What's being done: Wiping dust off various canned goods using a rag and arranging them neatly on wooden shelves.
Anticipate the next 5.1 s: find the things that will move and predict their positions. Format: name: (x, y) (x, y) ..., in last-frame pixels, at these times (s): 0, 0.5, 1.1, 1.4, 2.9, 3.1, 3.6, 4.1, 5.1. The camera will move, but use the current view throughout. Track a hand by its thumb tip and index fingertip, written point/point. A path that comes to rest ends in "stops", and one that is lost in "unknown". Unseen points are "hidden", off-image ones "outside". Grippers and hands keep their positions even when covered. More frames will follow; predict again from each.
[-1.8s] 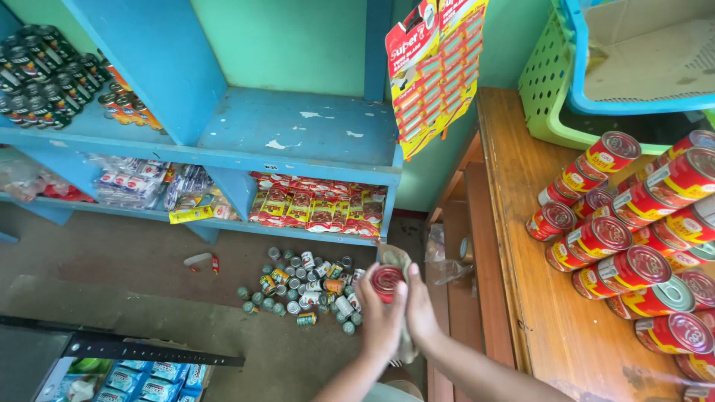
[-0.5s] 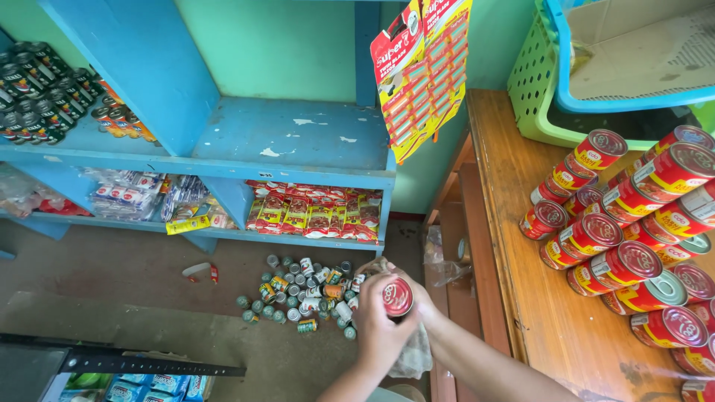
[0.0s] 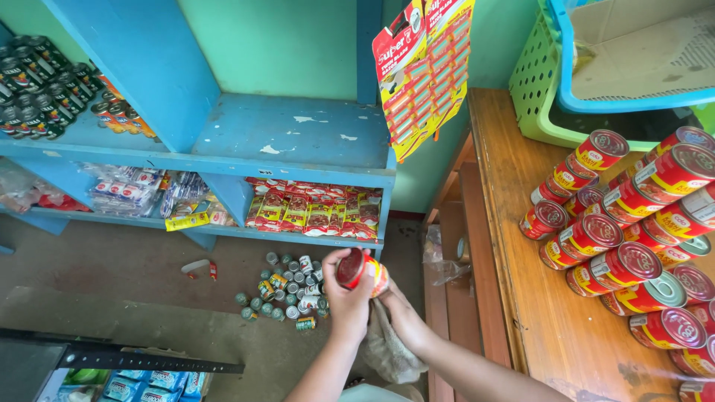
small red and yellow can: (362, 274) (349, 280) (352, 289) (356, 284) outside outside outside outside hidden
grey-beige rag: (391, 348) (391, 331) (387, 347) (381, 345) (407, 281) (422, 268) (441, 261) (424, 265) (392, 267)
left hand: (374, 274)/(351, 253) (347, 269)/(336, 265) (359, 285)/(341, 269) (361, 280)/(346, 262) outside outside outside outside (500, 121)/(490, 94)
right hand: (381, 291)/(365, 272) (369, 312)/(360, 305) (370, 315)/(357, 307) (365, 324)/(363, 332) (415, 264)/(405, 257) (429, 258)/(422, 251) (441, 260)/(439, 253) (423, 266)/(424, 255) (396, 284)/(405, 281)

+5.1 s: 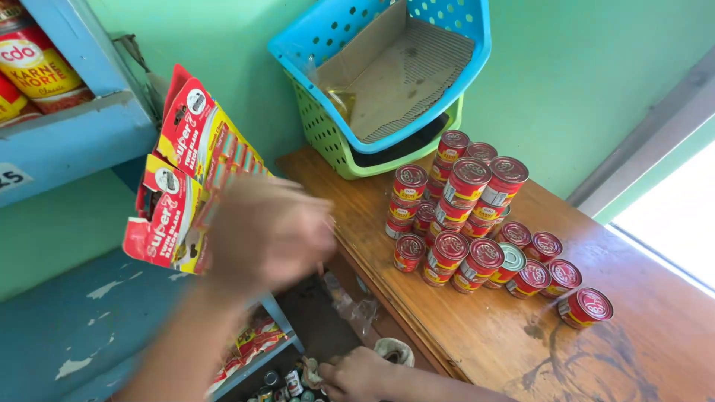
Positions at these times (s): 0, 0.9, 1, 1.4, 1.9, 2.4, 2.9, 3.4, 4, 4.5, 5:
small red and yellow can: (409, 252) (309, 302) (282, 334) (321, 361) (321, 358) (300, 354) (325, 370) (307, 367) (313, 381) (300, 385) (310, 389)
grey-beige rag: (314, 375) (310, 378) (315, 362) (313, 348) (315, 343) (306, 372) (313, 362) (310, 367) (308, 381) (309, 397) outside
left hand: (307, 220)/(281, 209) (326, 319)/(308, 284) (305, 346)/(286, 316) (323, 365)/(305, 340) (324, 377)/(305, 343) (311, 366)/(293, 343) (330, 381)/(311, 343) (311, 383)/(292, 355) (315, 396)/(297, 365) (307, 400)/(285, 374) (316, 401)/(291, 375)
right hand: (329, 389)/(334, 377) (320, 392)/(321, 371) (319, 382)/(321, 368) (324, 367)/(318, 354) (331, 362)/(320, 353) (324, 383)/(315, 378) (328, 380)/(320, 372) (327, 386)/(314, 378) (331, 399)/(311, 388) outside outside

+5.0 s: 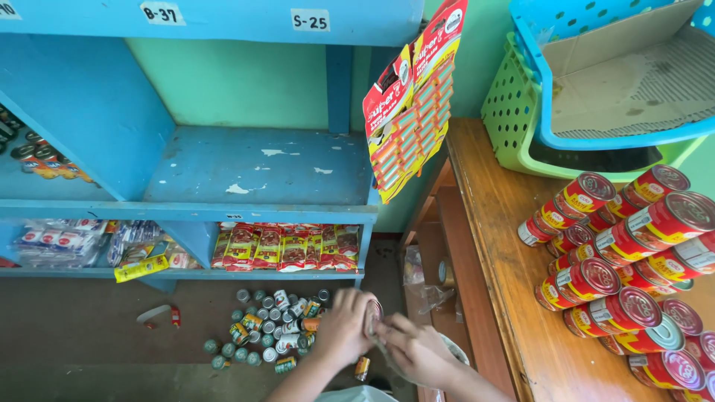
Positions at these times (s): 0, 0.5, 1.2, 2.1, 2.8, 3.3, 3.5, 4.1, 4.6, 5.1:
small red and yellow can: (370, 318) (363, 312) (368, 314) (380, 305) (386, 307) (381, 298) (399, 286) (389, 295) (412, 307) (403, 305)
grey-beige rag: (381, 333) (377, 306) (380, 307) (392, 312) (415, 352) (404, 360) (410, 349) (396, 347) (419, 359) (394, 339)
left hand: (373, 329)/(368, 295) (363, 326)/(363, 290) (374, 328)/(364, 293) (373, 288)/(390, 291) (376, 290)/(395, 290) (369, 280)/(377, 268) (384, 281)/(394, 274) (383, 288)/(382, 270) (434, 317)/(403, 282) (384, 290)/(393, 289)
right hand: (392, 346)/(374, 326) (395, 334)/(379, 314) (392, 336)/(381, 310) (393, 320)/(390, 294) (405, 300)/(398, 274) (400, 304)/(396, 277) (412, 298)/(413, 273) (405, 309)/(393, 292) (412, 303)/(406, 297) (390, 325)/(395, 293)

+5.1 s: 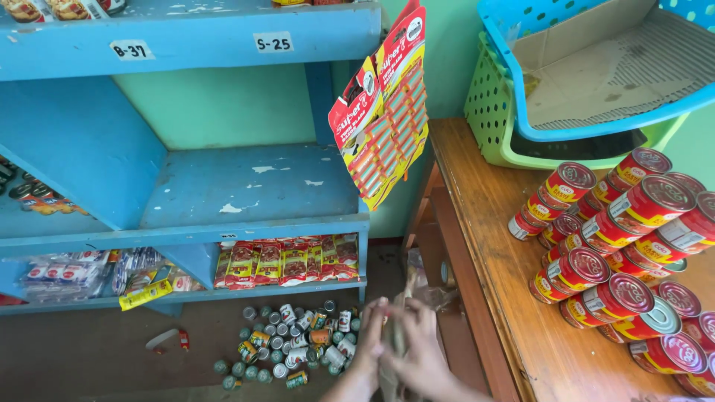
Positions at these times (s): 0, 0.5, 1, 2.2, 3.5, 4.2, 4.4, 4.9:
small red and yellow can: (400, 316) (392, 316) (385, 315) (395, 321) (372, 352) stops
grey-beige rag: (393, 352) (385, 313) (398, 363) (411, 365) outside (407, 401) outside (394, 401)
left hand: (380, 303)/(390, 301) (367, 296)/(379, 300) (368, 292)/(389, 303) (386, 314)/(383, 301) (350, 339)/(358, 322) (349, 338)/(357, 321) (347, 341)/(355, 322) (366, 337)/(357, 321)
right hand: (388, 337)/(391, 305) (382, 343)/(377, 308) (401, 321)/(397, 296) (418, 309)/(396, 303) (382, 321)/(364, 338) (381, 317)/(364, 334) (379, 317)/(364, 334) (388, 322)/(367, 337)

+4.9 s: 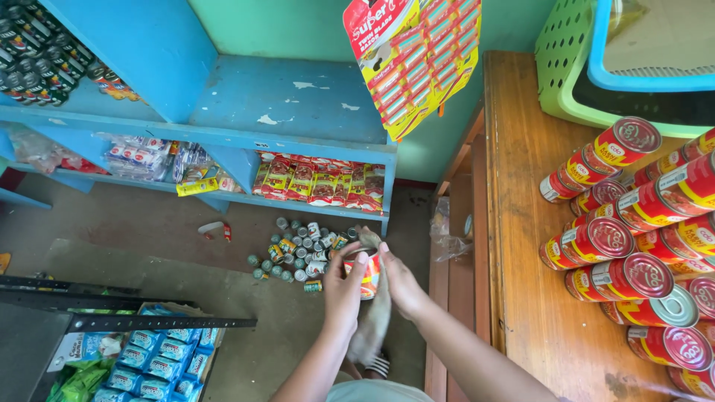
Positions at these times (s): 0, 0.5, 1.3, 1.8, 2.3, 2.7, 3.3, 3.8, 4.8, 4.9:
small red and yellow can: (363, 274) (357, 270) (357, 270) (356, 270) (358, 275) (361, 280) (366, 277) (346, 274) (348, 274) (341, 274)
grey-beige rag: (374, 318) (368, 313) (385, 329) (367, 309) (367, 315) (365, 316) (382, 321) (371, 305) (379, 288) (379, 303)
left hand: (361, 257)/(357, 242) (339, 258)/(359, 241) (348, 251)/(356, 243) (341, 252)/(353, 250) (346, 255)/(361, 246) (347, 256)/(347, 241) (381, 278)/(355, 252) (361, 265)/(344, 254) (322, 258)/(340, 255) (315, 256)/(337, 253)
right hand: (385, 249)/(365, 259) (376, 251)/(369, 230) (357, 271)/(355, 240) (372, 263)/(368, 238) (372, 262)/(362, 237) (376, 256)/(359, 239) (380, 253)/(362, 232) (371, 264)/(357, 242) (376, 249)/(372, 242) (371, 261)/(370, 262)

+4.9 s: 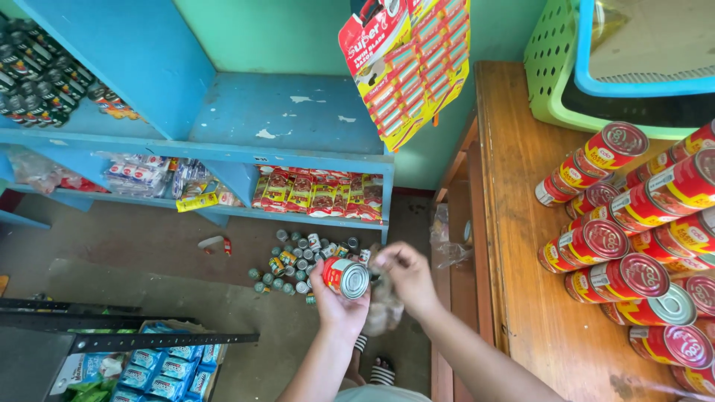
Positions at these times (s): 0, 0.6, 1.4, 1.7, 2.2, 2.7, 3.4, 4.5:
small red and yellow can: (345, 278) (349, 288) (340, 290) (334, 279) (338, 284) (339, 287) (220, 225) (217, 242)
grey-beige rag: (383, 306) (368, 304) (372, 326) (371, 286) (367, 321) (350, 328) (217, 257) hidden
left hand: (319, 261)/(341, 257) (331, 272)/(351, 274) (321, 270)/(338, 272) (310, 263)/(327, 264) (318, 265)/(336, 268) (317, 271)/(336, 272) (204, 219)/(209, 213) (207, 236)/(224, 237)
right hand: (375, 265)/(374, 265) (356, 295)/(356, 290) (355, 295)/(351, 286) (344, 315)/(339, 307) (356, 297)/(352, 288) (348, 319)/(342, 311) (227, 244)/(219, 239) (188, 245)/(183, 240)

